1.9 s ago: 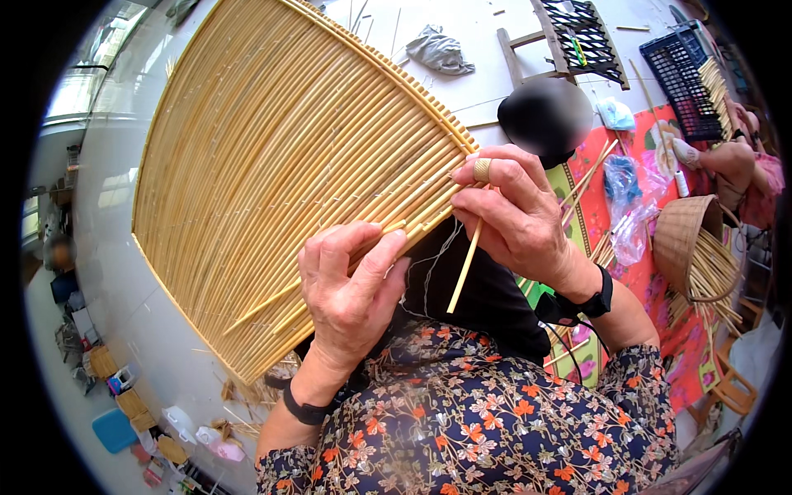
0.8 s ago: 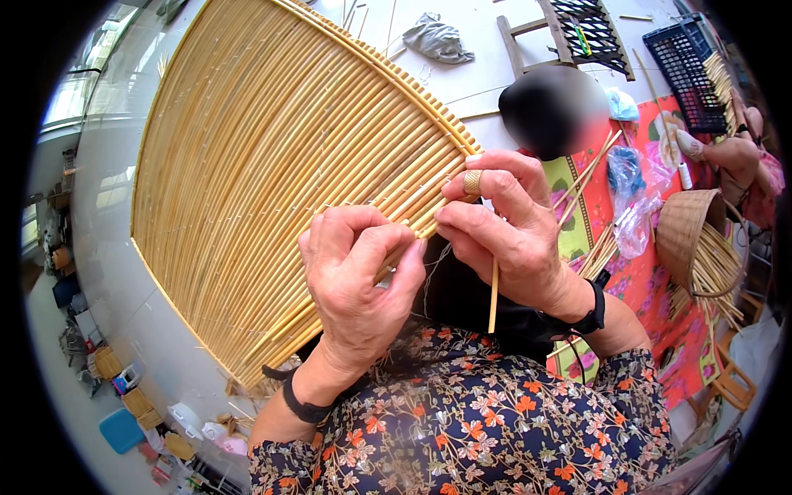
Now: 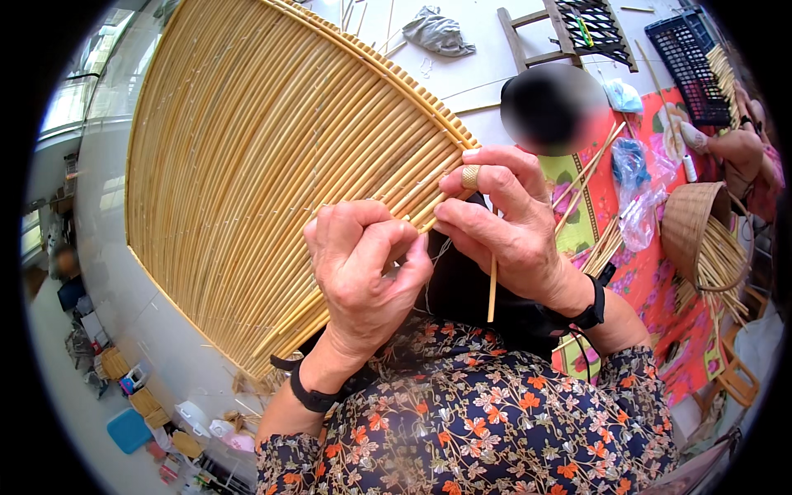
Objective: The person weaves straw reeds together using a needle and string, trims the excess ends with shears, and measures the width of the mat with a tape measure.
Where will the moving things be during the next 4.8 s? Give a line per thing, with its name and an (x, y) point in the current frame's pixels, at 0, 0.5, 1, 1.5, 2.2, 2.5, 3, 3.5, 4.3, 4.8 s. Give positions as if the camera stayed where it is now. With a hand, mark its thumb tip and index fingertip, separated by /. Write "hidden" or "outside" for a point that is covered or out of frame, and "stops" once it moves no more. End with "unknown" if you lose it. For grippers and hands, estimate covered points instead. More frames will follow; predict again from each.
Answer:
woven straw reed mat: (275, 167) (277, 168) (270, 171) (270, 191) (265, 193) (262, 193) (266, 192) (265, 192) (264, 180) (275, 172)
left hand: (407, 242)/(405, 236) (403, 244)/(405, 231) (374, 233)/(382, 221) (330, 230)/(342, 213) (338, 228)/(354, 221) (365, 241)/(366, 230) (389, 264)/(383, 252) (387, 260)/(384, 254) (383, 254)/(382, 247) (393, 252)/(399, 229)
right hand: (456, 224)/(449, 210) (454, 227)/(448, 216) (480, 220)/(456, 186) (488, 253)/(470, 237) (450, 230)/(427, 218) (448, 226)/(431, 218) (448, 226)/(433, 221) (444, 227)/(437, 226) (439, 219)/(431, 216) (472, 208)/(489, 165)

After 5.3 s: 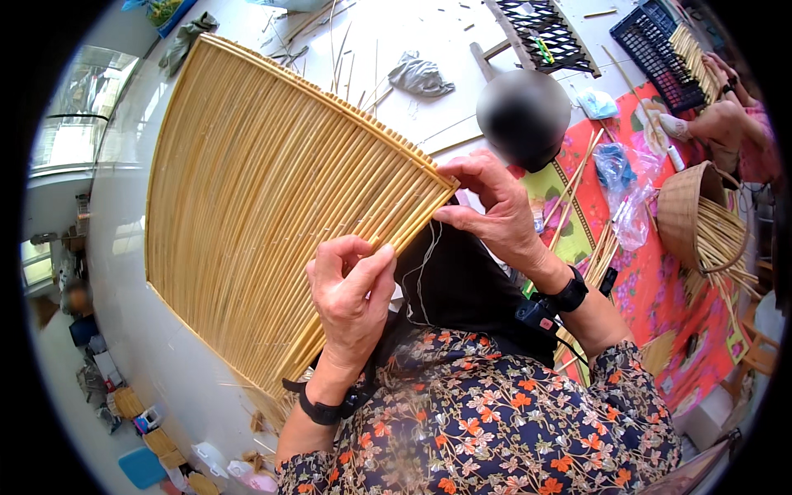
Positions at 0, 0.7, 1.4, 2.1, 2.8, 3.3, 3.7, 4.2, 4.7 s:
woven straw reed mat: (275, 204) (291, 211) (296, 211) (285, 210) (280, 212) (273, 216) (275, 219) (283, 221) (281, 229)
left hand: (390, 262)/(389, 248) (405, 281)/(406, 259) (431, 263)/(445, 246) (431, 261)/(446, 247) (427, 260)/(440, 246) (425, 255)/(438, 242) (418, 237)/(421, 212) (311, 271)/(307, 253) (368, 288)/(366, 275)
right hand: (439, 212)/(440, 169) (463, 226)/(456, 200) (463, 246)/(457, 225) (462, 244)/(456, 230) (455, 242)/(449, 228) (451, 237)/(448, 227) (434, 187)/(438, 195) (425, 166)/(438, 172) (428, 161)/(443, 167)

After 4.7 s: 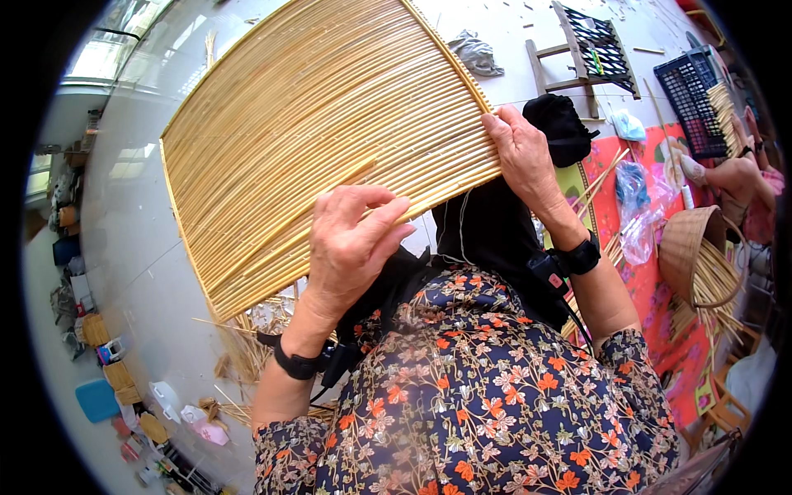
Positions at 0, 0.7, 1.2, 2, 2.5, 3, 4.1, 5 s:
woven straw reed mat: (318, 140) (325, 139) (327, 136) (329, 136) (332, 136) (330, 140) (311, 149) (339, 125)
left hand: (397, 225)/(402, 206) (415, 224)/(418, 214) (419, 224)/(441, 207) (429, 222)/(461, 206) (429, 218)/(459, 200) (430, 218)/(450, 200) (418, 234)/(419, 210) (448, 209)/(450, 204)
right hand: (485, 114)/(494, 127) (489, 128)/(499, 143) (491, 131)/(500, 145) (488, 133)/(498, 147) (494, 181)/(503, 129) (470, 209)/(471, 197) (469, 197)/(470, 189) (500, 189)/(496, 166)

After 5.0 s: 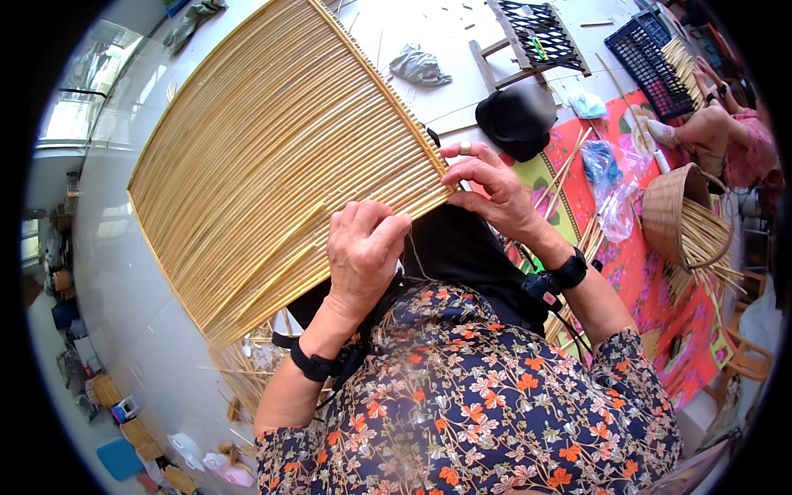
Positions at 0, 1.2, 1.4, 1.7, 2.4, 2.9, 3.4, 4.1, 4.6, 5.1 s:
woven straw reed mat: (285, 167) (309, 173) (303, 184) (303, 193) (306, 184) (291, 209) (293, 213) (302, 205) (275, 198) (283, 185)
pair of loose straw reeds: (272, 257) (272, 257) (272, 257) (331, 277) (318, 264) (261, 272) (227, 399) hidden hidden hidden
left hand: (403, 228)/(404, 223) (296, 241)/(293, 210) (297, 275)/(291, 241) (322, 297)/(310, 259) (311, 271)/(308, 268) (270, 271)/(261, 255) (202, 374)/(198, 374) (380, 306)/(354, 241) (360, 313)/(337, 260) (368, 328)/(341, 264)
right hand: (452, 198)/(443, 177) (455, 131)/(446, 123) (449, 124)/(440, 118) (437, 109)/(426, 106) (453, 118)/(447, 112) (448, 123)/(440, 108) (454, 119)/(448, 103) (477, 116)/(464, 105) (534, 255)/(534, 254) (479, 253)/(476, 250)

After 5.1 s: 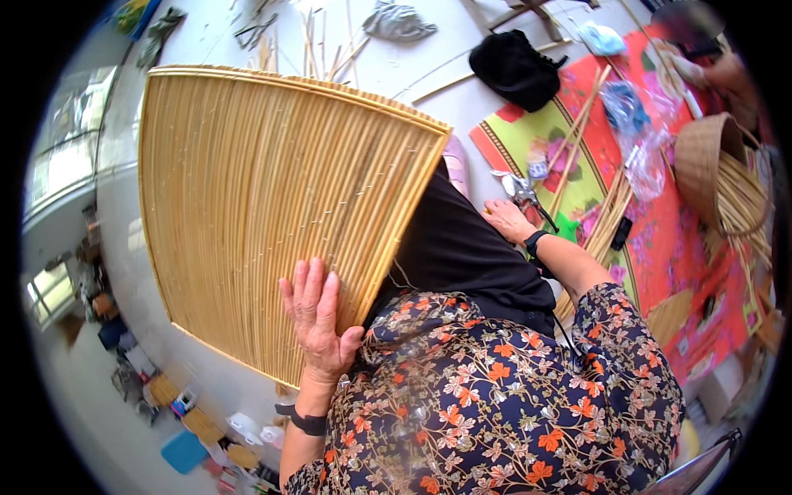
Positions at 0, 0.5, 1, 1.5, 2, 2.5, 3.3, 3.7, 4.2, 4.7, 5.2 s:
woven straw reed mat: (266, 210) (282, 185) (285, 187) (301, 203) stops
small yellow tape measure: (483, 216) (492, 207) (513, 186) (416, 213) (390, 213) (396, 231) (419, 257) (328, 180) (218, 92) stops
left hand: (362, 327)/(331, 271) (372, 317)/(345, 259) (386, 299)/(362, 251) (363, 261)/(350, 207) (361, 240)/(366, 207) (363, 245)/(375, 220) (319, 253)/(321, 244) (220, 171)/(229, 157) (163, 104)/(179, 98) (165, 100)/(179, 97) (174, 98)/(182, 95)
right hand: (489, 221)/(486, 218) (517, 191)/(514, 182) (525, 181)/(495, 159) (414, 214)/(392, 199) (398, 242)/(360, 200) (384, 240)/(366, 225) (397, 259)/(387, 249) (263, 175)/(280, 184) (181, 104)/(193, 115) (178, 99)/(189, 112) (184, 93)/(193, 110)

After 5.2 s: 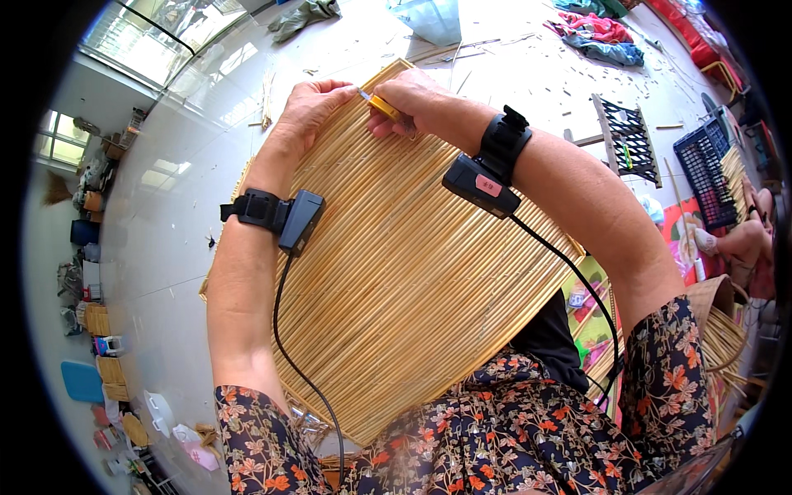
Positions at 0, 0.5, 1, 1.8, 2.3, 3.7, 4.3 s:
small yellow tape measure: (384, 108) (428, 158) (556, 307) (550, 328) (547, 330) (526, 366) (478, 376)
left hand: (354, 87)/(355, 90) (350, 94)/(352, 89) (342, 93)/(343, 89) (341, 94)/(345, 91) (343, 95)/(346, 94) (299, 111)/(301, 110) (240, 216)/(240, 215)
right hand: (372, 92)/(369, 113) (408, 142)/(410, 164) (545, 279)/(541, 292) (541, 303)/(536, 309) (539, 305)/(533, 312) (512, 344)/(510, 348) (454, 365)/(457, 369)

